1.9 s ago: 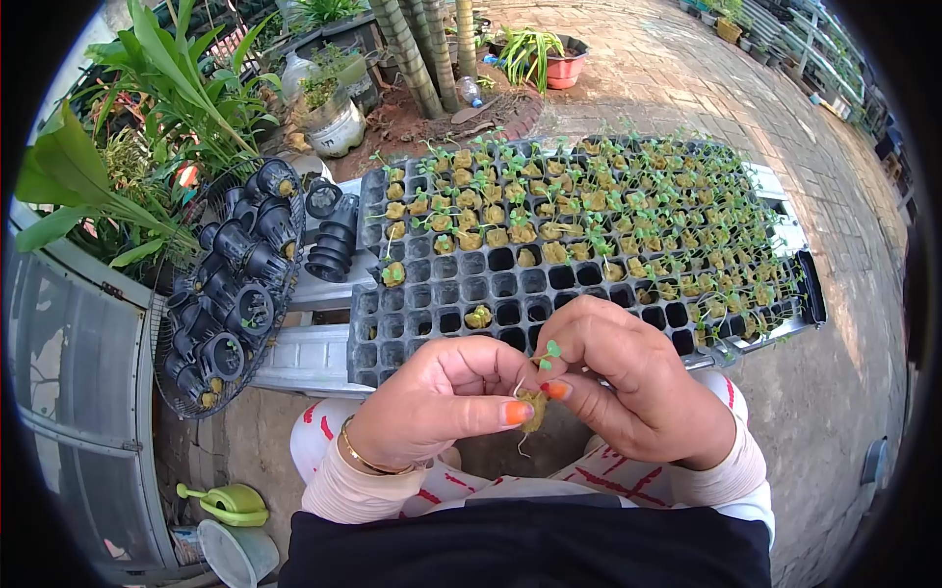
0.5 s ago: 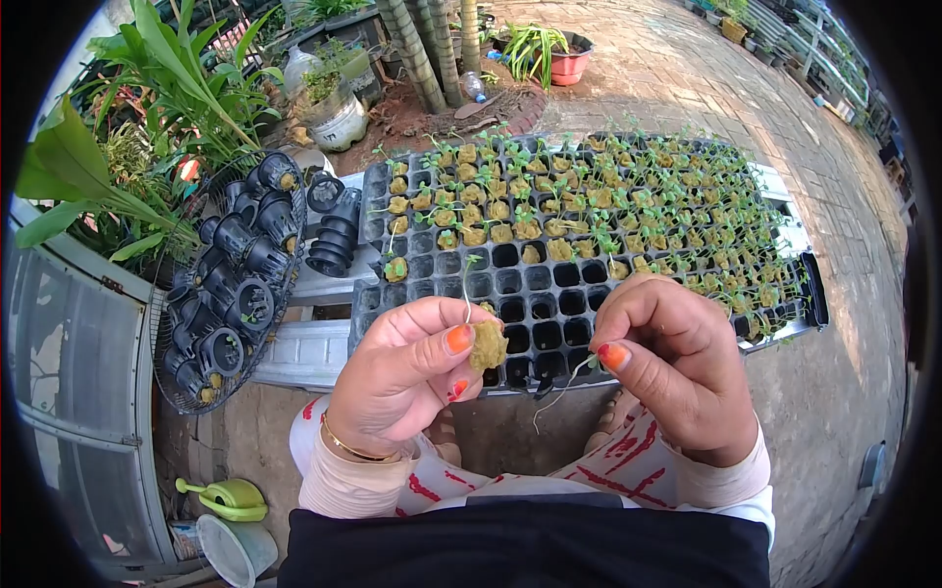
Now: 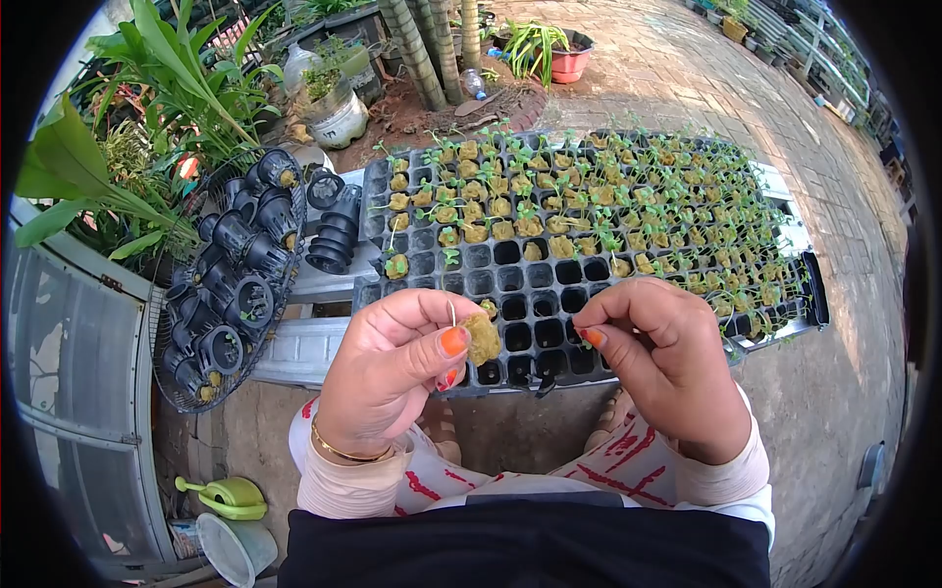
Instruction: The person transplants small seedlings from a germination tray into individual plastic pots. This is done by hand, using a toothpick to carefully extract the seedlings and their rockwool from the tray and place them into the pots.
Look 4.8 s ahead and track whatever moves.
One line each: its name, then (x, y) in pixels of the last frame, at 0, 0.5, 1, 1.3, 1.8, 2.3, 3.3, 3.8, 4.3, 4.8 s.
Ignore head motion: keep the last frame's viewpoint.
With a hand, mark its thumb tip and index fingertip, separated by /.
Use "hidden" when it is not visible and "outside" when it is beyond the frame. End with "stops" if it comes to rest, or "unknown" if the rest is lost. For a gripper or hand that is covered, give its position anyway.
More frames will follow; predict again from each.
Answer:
seedling in rockwool plug: (480, 338) (479, 337) (480, 340) (479, 339) (514, 349) (521, 333) (516, 328) (510, 335) (517, 326) (520, 326)
bare-root seedling: (575, 343) (559, 348) (558, 349) (551, 449) hidden hidden hidden hidden hidden hidden
left hand: (453, 335)/(473, 311) (449, 336)/(472, 311) (453, 338)/(472, 314) (452, 336)/(471, 312) (493, 349)/(508, 327) (510, 344)/(517, 309) (510, 345)/(511, 313) (498, 350)/(500, 326) (505, 344)/(506, 323) (511, 349)/(512, 328)
right hand: (603, 333)/(595, 325) (604, 384)/(577, 366) (594, 348)/(582, 333) (581, 440)/(571, 434) (562, 386)/(563, 365) (551, 355)/(554, 336) (550, 347)/(544, 325) (556, 345)/(550, 331) (558, 340)/(554, 331) (549, 339)/(543, 334)

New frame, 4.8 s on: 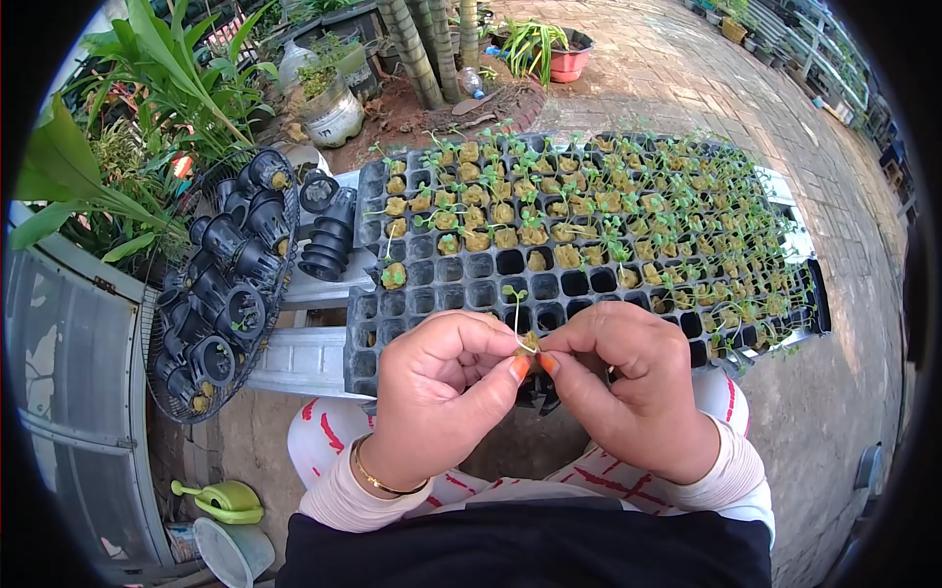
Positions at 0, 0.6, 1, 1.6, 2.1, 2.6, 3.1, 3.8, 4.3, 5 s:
seedling in rockwool plug: (527, 345) (527, 346) (534, 343) (537, 332) (538, 335) (540, 334) (546, 323) (604, 310) (576, 358) (560, 331)
left hand: (517, 369)/(519, 348) (512, 361)/(516, 339) (518, 359)/(508, 316) (525, 353)/(507, 310) (522, 349)/(498, 312) (536, 358)/(515, 303) (541, 343)/(524, 304) (528, 338)/(529, 303) (552, 356)/(571, 324) (536, 317)/(544, 306)
right hand: (557, 359)/(552, 354) (557, 356)/(553, 354) (558, 351)/(553, 346) (558, 353)/(553, 340) (566, 346)/(553, 334) (566, 343)/(559, 336) (568, 339)/(561, 325) (621, 316)/(612, 306) (599, 359)/(589, 348) (594, 356)/(596, 339)

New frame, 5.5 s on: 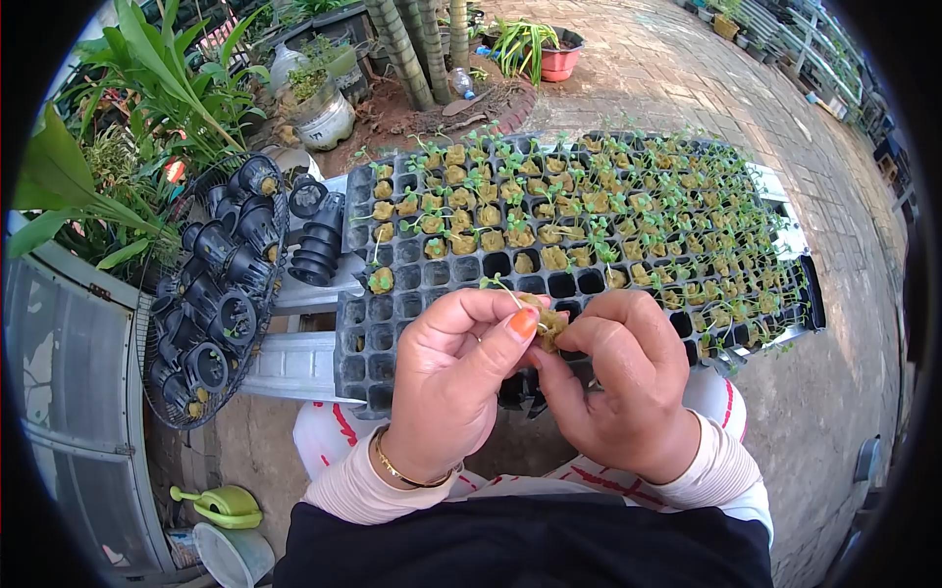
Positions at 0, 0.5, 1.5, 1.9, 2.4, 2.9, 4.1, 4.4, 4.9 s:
seedling in rockwool plug: (545, 325) (543, 318) (537, 314) (534, 310) (531, 309) (525, 308) (537, 322) stops
right hand: (550, 349)/(570, 330) (563, 348)/(578, 337) (560, 337)/(582, 340) (565, 328)/(581, 326) (580, 323)/(591, 320) (591, 326)/(583, 303) (569, 357)/(574, 341) (569, 357)/(573, 342) (578, 351)/(576, 332)

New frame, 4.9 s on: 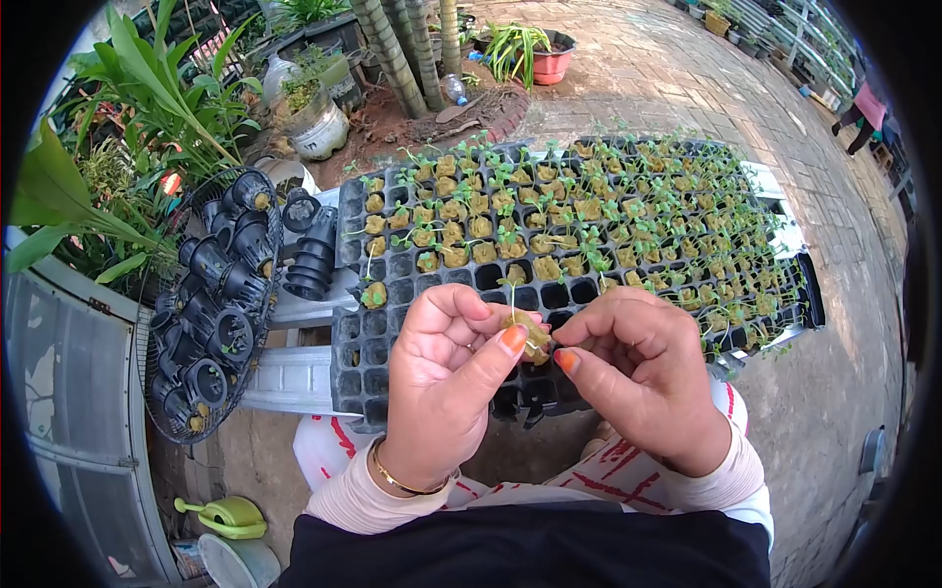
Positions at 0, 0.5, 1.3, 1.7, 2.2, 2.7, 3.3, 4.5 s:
seedling in rockwool plug: (531, 338) (537, 340) (533, 346) (532, 351) (537, 354) (540, 350) (528, 342) (532, 358)
left hand: (512, 339)/(484, 313) (533, 354)/(495, 305) (520, 346)/(499, 288) (523, 351)/(497, 291) (530, 365)/(504, 296) (534, 364)/(511, 295) (512, 350)/(492, 291) (516, 367)/(486, 296)
right hand: (570, 364)/(567, 345) (575, 356)/(574, 340) (589, 351)/(569, 338) (589, 353)/(582, 345) (565, 370)/(560, 343) (560, 360)/(564, 336) (550, 379)/(559, 345) (567, 356)/(550, 358)

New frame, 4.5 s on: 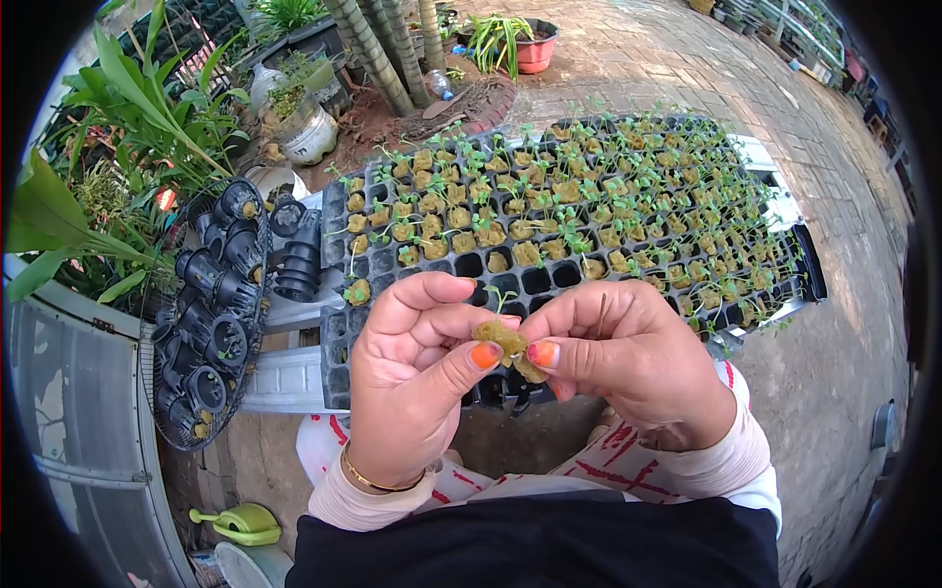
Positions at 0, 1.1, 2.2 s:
left hand: (486, 354)/(453, 283) (484, 368)/(450, 294) (500, 352)/(475, 289)
right hand: (539, 340)/(524, 344) (536, 346)/(527, 362) (545, 356)/(550, 346)

